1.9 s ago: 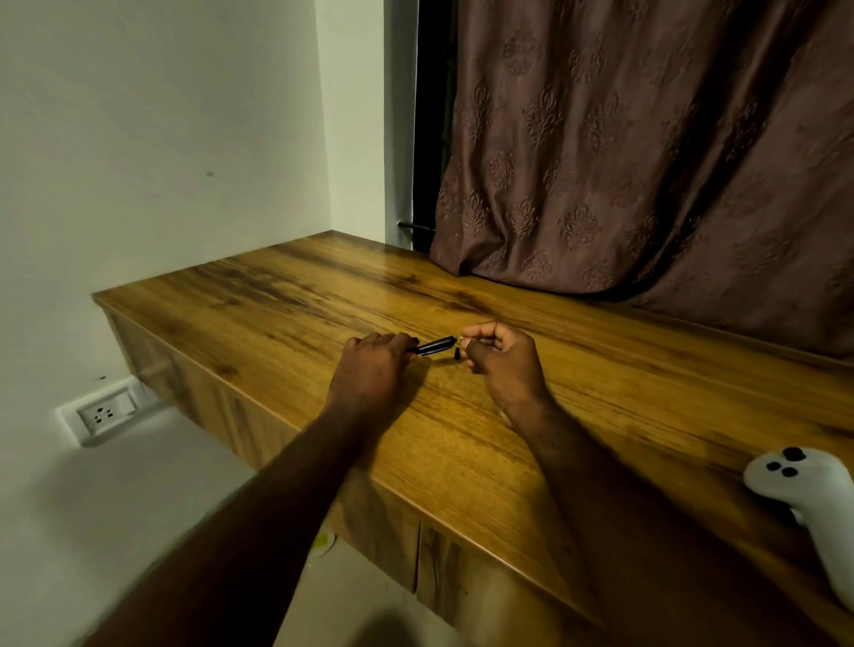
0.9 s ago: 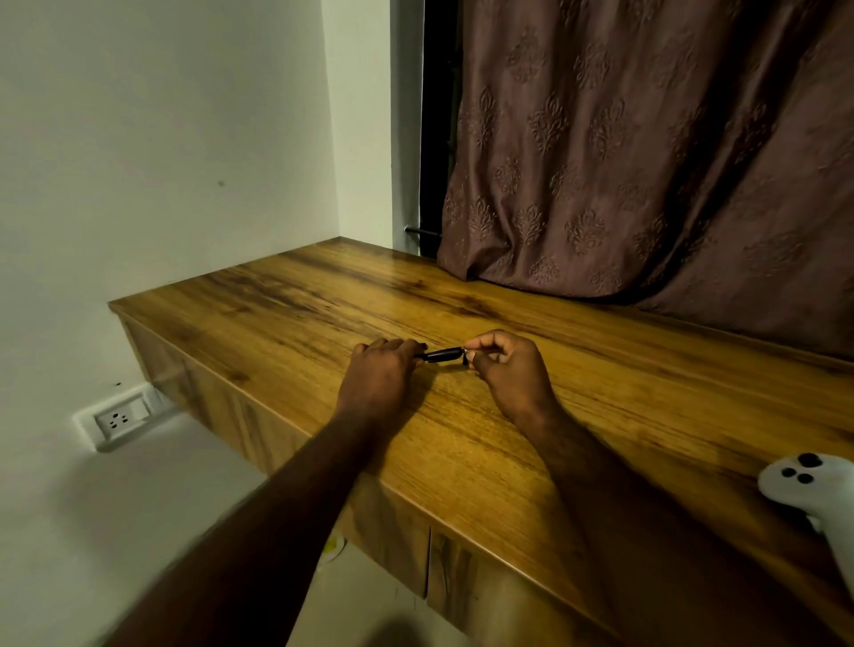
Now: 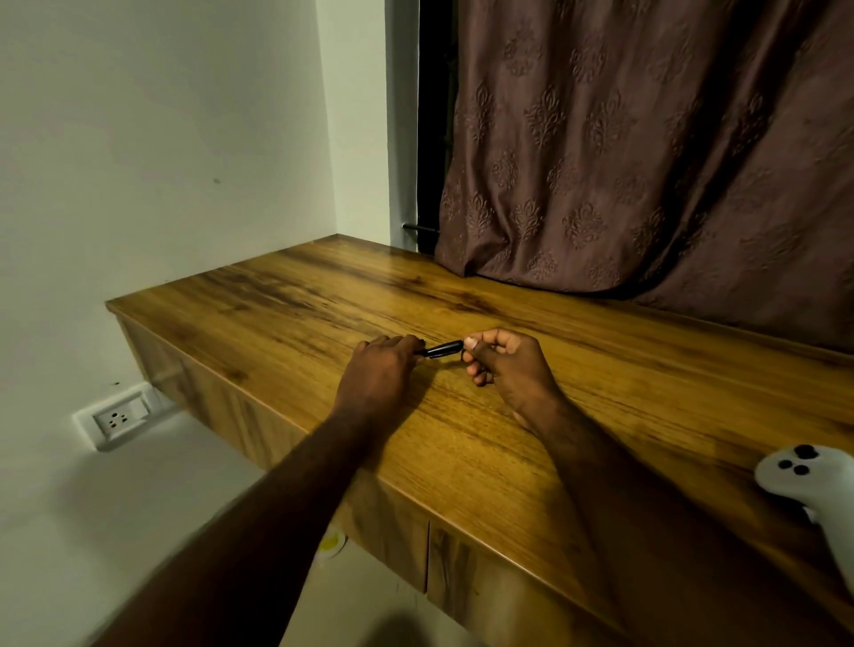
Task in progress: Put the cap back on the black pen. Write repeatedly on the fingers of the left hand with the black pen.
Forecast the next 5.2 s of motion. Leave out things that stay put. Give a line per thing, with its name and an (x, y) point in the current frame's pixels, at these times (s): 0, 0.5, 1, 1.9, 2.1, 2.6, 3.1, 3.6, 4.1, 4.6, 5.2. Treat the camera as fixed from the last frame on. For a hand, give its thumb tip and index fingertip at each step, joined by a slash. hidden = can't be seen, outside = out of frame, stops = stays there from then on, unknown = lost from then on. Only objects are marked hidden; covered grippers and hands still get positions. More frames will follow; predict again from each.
black pen: (432, 351) (431, 350) (430, 352) (428, 347) (428, 345) (427, 344) (428, 344) (428, 346) (430, 344) (440, 342) (450, 332)
small black pen cap: hidden hidden hidden (465, 352) (482, 348) (472, 328) (465, 331) hidden hidden hidden hidden
left hand: (429, 357)/(427, 346) (429, 358)/(426, 347) (423, 358)/(424, 345) (413, 353)/(416, 345) (418, 355)/(417, 346) (426, 351)/(419, 348) (423, 351)/(419, 349) (425, 353)/(422, 350) (421, 350)/(421, 345) (429, 356)/(423, 345) (434, 356)/(437, 368)
right hand: (468, 341)/(464, 343) (471, 341)/(464, 340) (467, 337)/(463, 346) (456, 357)/(460, 340) (467, 347)/(460, 346) (472, 331)/(467, 329) (471, 333)/(464, 330) (464, 332)/(459, 338) (461, 328)/(455, 335) (480, 317)/(473, 320) (479, 296)/(454, 303)

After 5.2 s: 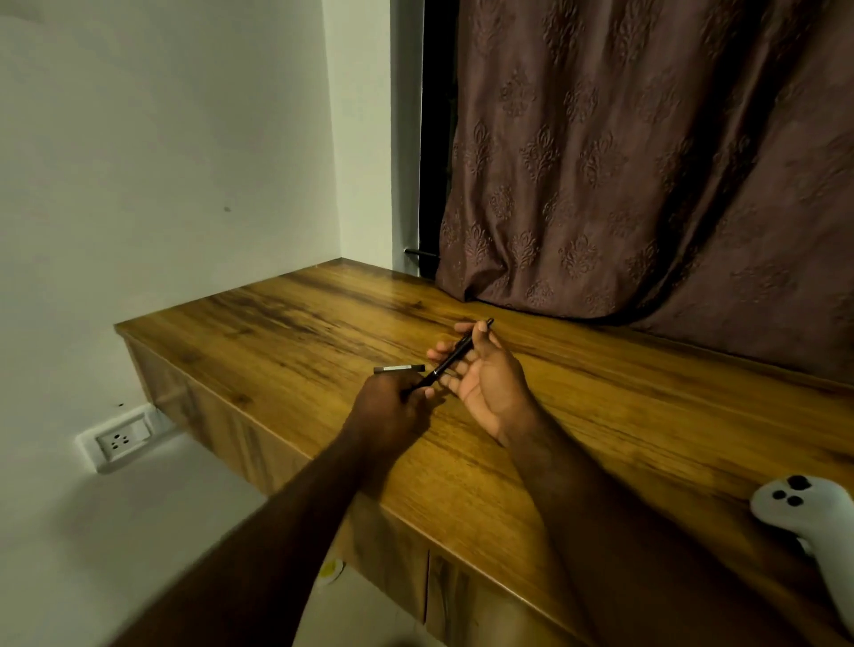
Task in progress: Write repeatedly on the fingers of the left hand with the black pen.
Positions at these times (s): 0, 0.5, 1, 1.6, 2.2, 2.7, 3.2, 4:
black pen: (450, 360) (470, 346) (485, 336) (492, 327) (490, 329) (495, 325) (488, 330) (490, 331)
left hand: (434, 383)/(437, 394) (433, 387)/(436, 384) (435, 388)/(438, 388) (430, 397)/(434, 370) (431, 400)/(437, 371) (426, 403)/(438, 376) (427, 408)/(436, 373) (429, 410)/(438, 372)
right hand: (478, 326)/(454, 332) (514, 303)/(484, 331) (528, 289)/(503, 318) (539, 286)/(510, 311) stops

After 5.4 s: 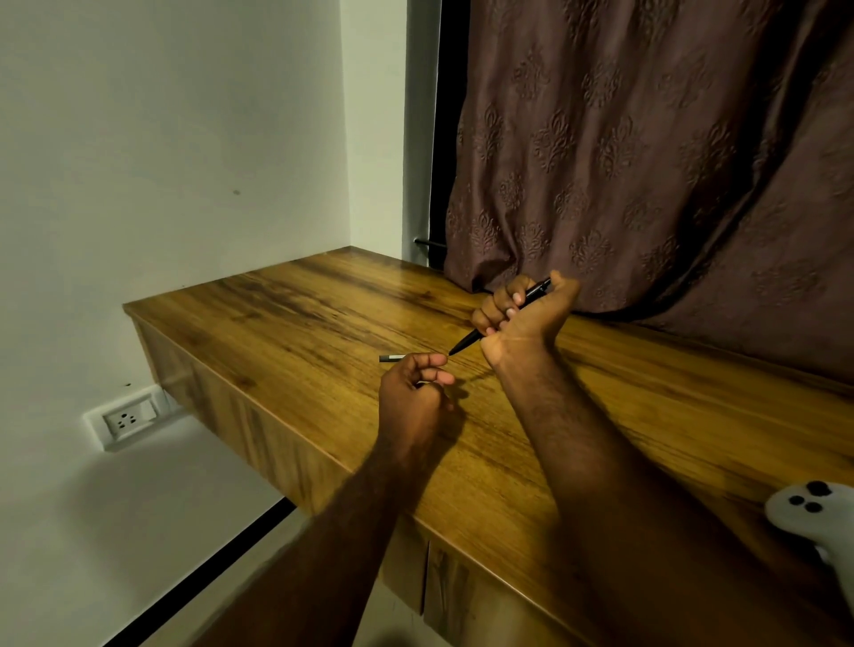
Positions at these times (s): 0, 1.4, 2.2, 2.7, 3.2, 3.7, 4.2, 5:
black pen: (500, 317) (501, 316) (499, 319) (500, 319) (498, 317) (498, 319) (479, 322) (488, 342)
left hand: (434, 399)/(445, 365) (434, 399)/(446, 364) (435, 398)/(445, 363) (434, 398)/(444, 362) (435, 394)/(445, 360) (437, 390)/(443, 361) (437, 358)/(445, 365) (438, 374)/(439, 360)
right hand: (547, 270)/(520, 300) (551, 272)/(522, 299) (547, 273)/(519, 299) (548, 275)/(521, 301) (547, 272)/(516, 299) (546, 275)/(518, 302) (510, 275)/(484, 288) (486, 333)/(536, 304)

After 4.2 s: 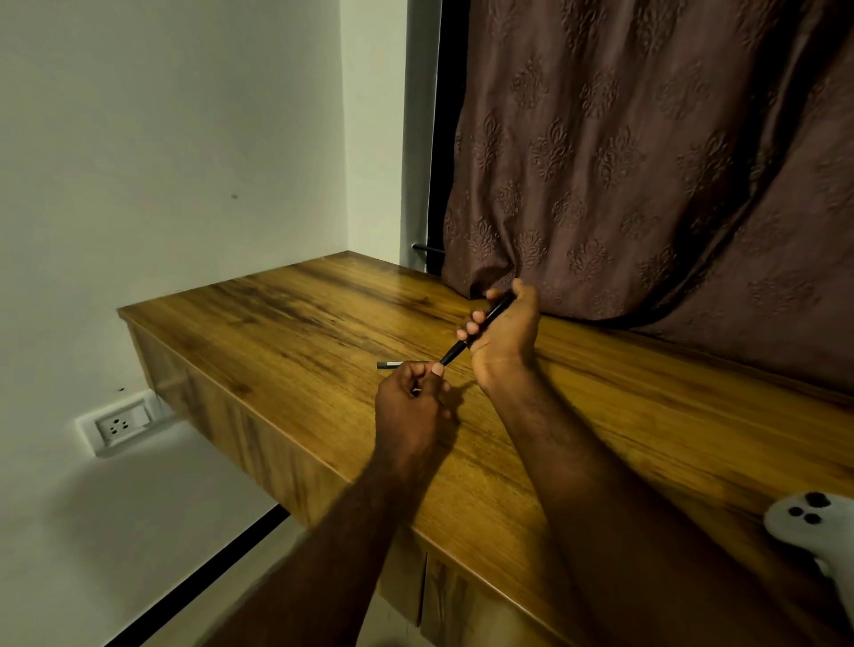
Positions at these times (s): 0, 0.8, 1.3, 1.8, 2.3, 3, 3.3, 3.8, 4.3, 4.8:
black pen: (478, 330) (487, 350) (492, 347) stops
left hand: (436, 366)/(444, 373) (436, 382)/(438, 367) stops
right hand: (510, 283)/(484, 296) (485, 341)/(535, 312) (498, 335)/(537, 313) stops

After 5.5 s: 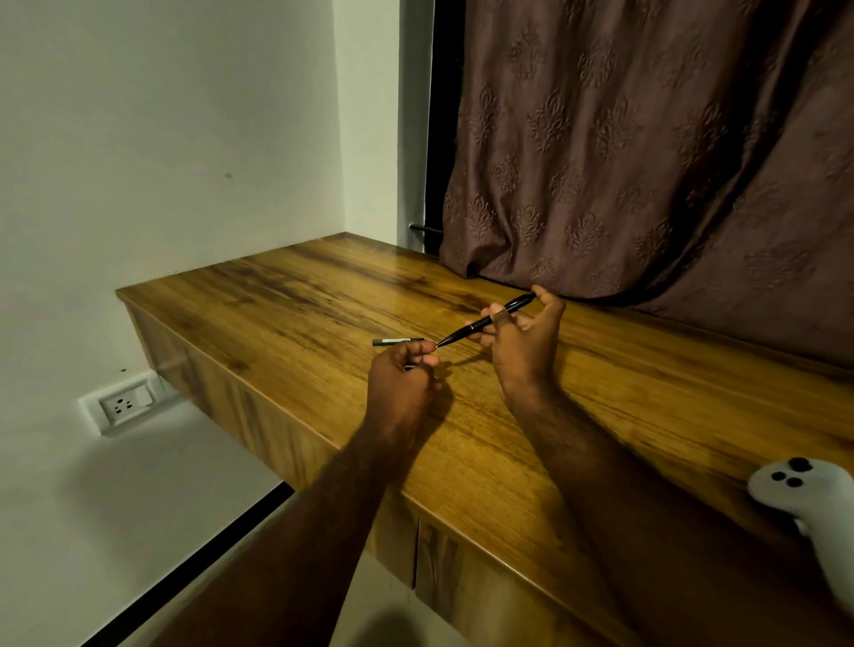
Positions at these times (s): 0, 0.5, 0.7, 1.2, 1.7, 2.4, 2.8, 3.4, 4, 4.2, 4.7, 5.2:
black pen: (486, 320) (484, 319) (486, 320) (484, 319) (483, 318) (483, 309) (485, 301) (486, 297) (489, 296) (491, 293) (514, 274) (512, 285)
right hand: (494, 308)/(532, 287) (492, 305)/(531, 286) (495, 305)/(531, 286) (494, 305)/(531, 282) (491, 302)/(523, 272) (492, 293)/(529, 263) (492, 288)/(531, 256) (493, 284)/(530, 250) (497, 280)/(531, 246) (497, 280)/(533, 247) (540, 243)/(518, 241) (567, 236)/(535, 269)

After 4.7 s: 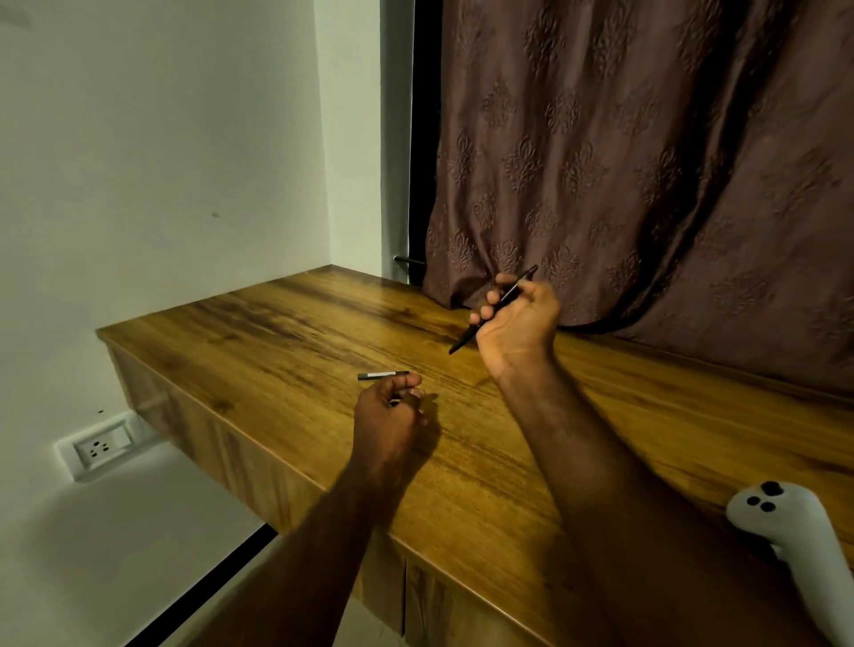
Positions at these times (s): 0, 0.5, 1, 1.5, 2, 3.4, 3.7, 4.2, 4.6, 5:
black pen: (492, 310) (491, 320) (483, 312) (502, 311) (496, 307) (487, 314) (485, 315) (485, 321) (476, 321) (441, 317)
left hand: (417, 396)/(421, 383) (410, 392)/(416, 370) (433, 385)/(425, 354) (434, 383)/(429, 345) (437, 380)/(432, 344) (440, 379)/(430, 345) (438, 384)/(431, 351) (439, 384)/(432, 349) (441, 368)/(437, 355) (414, 358)/(430, 370)
right hand: (516, 279)/(495, 279) (540, 273)/(512, 306) (532, 263)/(503, 296) (553, 266)/(520, 297) (547, 261)/(512, 294) (538, 263)/(505, 297) (532, 263)/(502, 299) (535, 269)/(505, 301) (519, 264)/(489, 298) (447, 282)/(439, 276)

